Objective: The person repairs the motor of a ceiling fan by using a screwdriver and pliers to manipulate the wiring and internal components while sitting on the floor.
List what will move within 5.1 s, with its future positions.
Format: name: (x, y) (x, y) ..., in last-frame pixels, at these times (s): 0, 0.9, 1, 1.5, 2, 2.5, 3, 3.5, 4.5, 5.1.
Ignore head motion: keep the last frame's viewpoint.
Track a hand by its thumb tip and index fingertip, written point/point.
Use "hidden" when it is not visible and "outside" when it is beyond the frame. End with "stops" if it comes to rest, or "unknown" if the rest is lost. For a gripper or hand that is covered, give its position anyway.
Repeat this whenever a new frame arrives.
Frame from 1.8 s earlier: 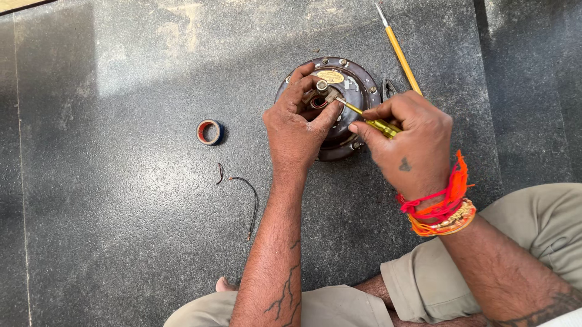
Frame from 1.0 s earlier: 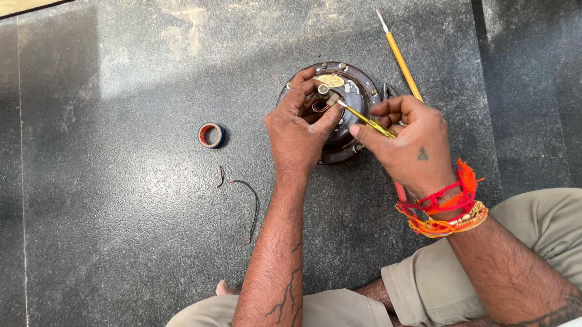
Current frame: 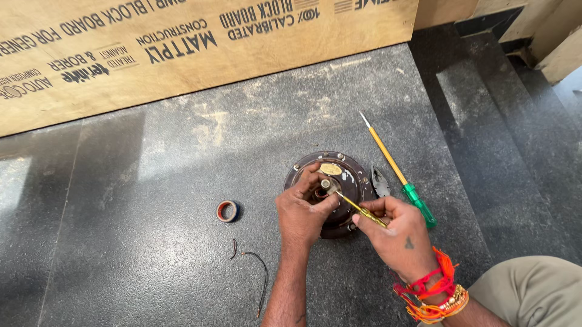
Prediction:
round brown ceiling fan motor: (330, 193) (334, 217) stops
small yellow tester screwdriver: (362, 211) (369, 236) (363, 235) (364, 241) (369, 257) (365, 247) (367, 251) (372, 251) (366, 243) (382, 221)
left hand: (337, 196)/(328, 177) (338, 211)/(328, 190) (340, 215)/(322, 187) (337, 218)/(327, 196) (336, 214)/(324, 195) (337, 216)/(322, 193) (334, 216)/(321, 194) (335, 215)/(324, 197) (333, 213)/(321, 194) (322, 216)/(311, 190)
right hand: (355, 218)/(361, 210) (358, 224)/(366, 218) (360, 217)/(361, 221) (357, 220)/(354, 233) (354, 239)/(359, 227) (347, 231)/(356, 224) (349, 232)/(355, 224) (350, 232)/(356, 223) (344, 231)/(351, 221) (364, 215)/(368, 201)

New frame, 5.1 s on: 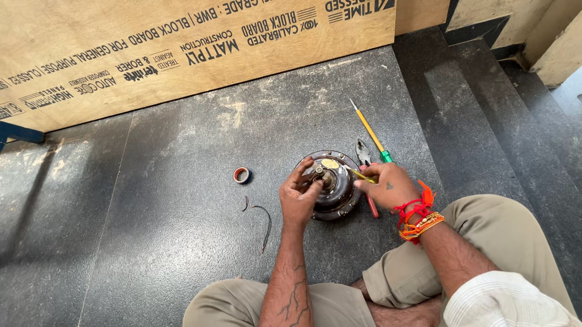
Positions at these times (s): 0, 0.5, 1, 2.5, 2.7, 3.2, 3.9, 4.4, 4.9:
round brown ceiling fan motor: (327, 184) (334, 184) (330, 187) (334, 185) (333, 184) (329, 186) (307, 182) (308, 181) (306, 176)
small yellow tester screwdriver: (363, 176) (374, 218) (358, 213) stops
long screwdriver with yellow shaft and green handle: (375, 139) (375, 139) (382, 144) (416, 173) (411, 173) (409, 177) (364, 191) (338, 207) (320, 216)
left hand: (320, 183)/(311, 163) (328, 169)/(321, 158) (331, 188)/(320, 167) (318, 179)/(317, 167) (315, 178)/(317, 168) (311, 174)/(317, 168) (284, 168)/(291, 166) (288, 167)/(293, 162) (292, 175)/(279, 163)
right hand: (356, 185)/(361, 176) (365, 209)/(377, 198) (369, 203)/(379, 189) (430, 178)/(432, 173) (427, 180)/(428, 173) (426, 183)/(426, 174) (377, 207)/(381, 210) (345, 221)/(340, 229) (326, 227)/(313, 238)

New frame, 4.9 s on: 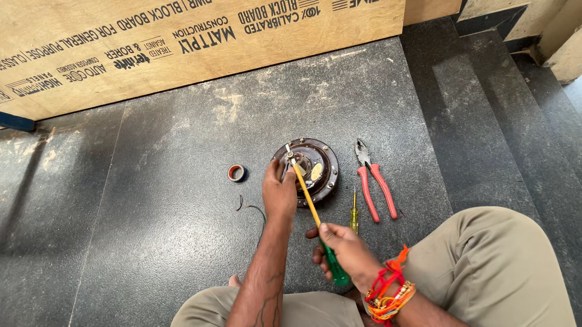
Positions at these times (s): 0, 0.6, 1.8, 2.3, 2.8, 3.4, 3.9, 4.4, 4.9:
round brown ceiling fan motor: (305, 173) (309, 173) (310, 156) (330, 146) (305, 138) (299, 131) (311, 144) (317, 147) (316, 151)
long screwdriver with yellow shaft and green handle: (316, 215) (311, 225) (270, 190) (274, 186) (262, 182) (263, 174) (273, 179) (274, 184) (277, 185)
left hand: (290, 172)/(277, 159) (318, 241)/(327, 255) (281, 190)/(270, 211) (285, 189)/(274, 208) (271, 176)/(257, 199) (267, 169)/(264, 200) (276, 178)/(269, 199) (279, 183)/(271, 207) (282, 181)/(274, 203)
right hand: (322, 226)/(310, 236) (315, 225)/(317, 225) (347, 163)/(354, 160) (365, 120)/(360, 127) (308, 241)/(327, 246) (286, 180)/(281, 167) (301, 173)/(275, 169) (297, 182)/(277, 171) (294, 189)/(280, 174)

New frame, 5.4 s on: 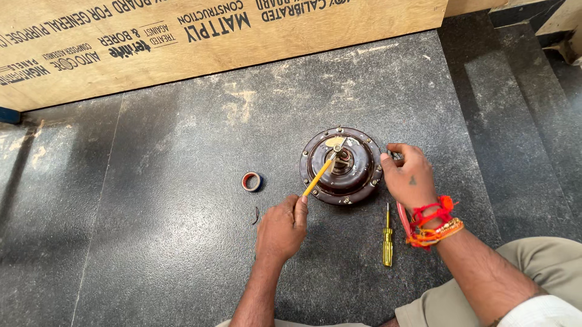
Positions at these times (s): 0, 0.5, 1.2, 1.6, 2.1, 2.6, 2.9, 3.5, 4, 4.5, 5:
round brown ceiling fan motor: (342, 165) (344, 163) (344, 162) (334, 146) (321, 139) (338, 146) (352, 155) (326, 150) (338, 150) (337, 157) (327, 157)
long screwdriver with yellow shaft and green handle: (302, 199) (304, 196) (310, 200) (303, 192) (289, 188) (301, 191) (306, 194) (290, 195) (300, 194) (295, 199) (294, 202)
left hand: (305, 198)/(300, 213) (318, 180)/(312, 188) (330, 171)/(325, 191) (319, 164)/(319, 189) (302, 155)/(303, 174) (321, 163)/(319, 183) (326, 165)/(319, 182) (308, 164)/(304, 179) (331, 163)/(320, 174) (320, 167)/(309, 179) (323, 168)/(313, 181)
right hand: (384, 155)/(392, 148) (377, 158)/(382, 152) (377, 155)/(374, 154) (382, 140)/(372, 139) (328, 227)/(332, 237) (403, 123)/(384, 131) (391, 144)/(381, 155) (411, 113)/(391, 126) (334, 253)/(329, 260) (411, 113)/(387, 131) (314, 263)/(320, 277)

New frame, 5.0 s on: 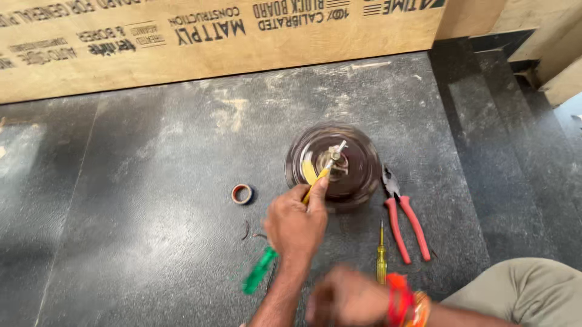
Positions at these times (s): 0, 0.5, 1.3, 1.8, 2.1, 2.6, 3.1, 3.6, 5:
round brown ceiling fan motor: (334, 167) (353, 174) (323, 163) (341, 168) (340, 170) (333, 165) (333, 177) (332, 182) (321, 163)
long screwdriver with yellow shaft and green handle: (297, 213) (306, 212) (287, 206) (294, 208) (292, 209) (292, 210) (289, 215) (287, 225) (351, 241)
left hand: (329, 179)/(317, 191) (337, 183)/(324, 197) (314, 173)/(304, 184) (325, 180)/(314, 191) (324, 181)/(314, 194) (321, 181)/(311, 192) (321, 183)/(309, 194) (317, 188)/(308, 202) (302, 200)/(303, 201)
right hand: (315, 277)/(319, 291) (412, 128)/(389, 144) (381, 171)/(371, 181) (396, 149)/(375, 156) (397, 145)/(368, 154) (366, 178)/(346, 182) (361, 190)/(351, 203) (353, 203)/(349, 210) (368, 219)/(364, 205)

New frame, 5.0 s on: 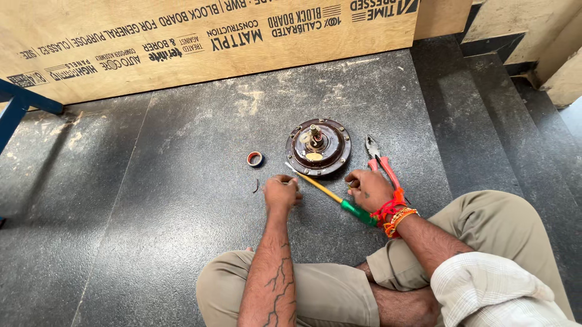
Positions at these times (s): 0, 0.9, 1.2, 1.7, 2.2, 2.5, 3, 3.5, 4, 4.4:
longer piece of black wire: hidden (298, 201) (305, 201) (328, 163) (322, 161) (322, 168) (328, 168) (327, 164) (315, 164) (321, 165)
left hand: (298, 177)/(299, 180) (286, 211)/(281, 205) (301, 204)/(295, 199) (329, 165)/(321, 164) (322, 165)/(319, 162) (326, 163)/(325, 168) (326, 173)/(321, 167) (327, 167)/(320, 165) (316, 167)/(313, 170) (317, 166)/(317, 164)
right hand: (351, 191)/(348, 181) (339, 217)/(343, 203) (338, 213)/(340, 203) (339, 165)/(337, 155) (332, 154)/(333, 150) (331, 157)/(333, 154) (331, 164)/(332, 171) (331, 162)/(332, 165) (349, 140)/(349, 136) (328, 166)/(323, 158)

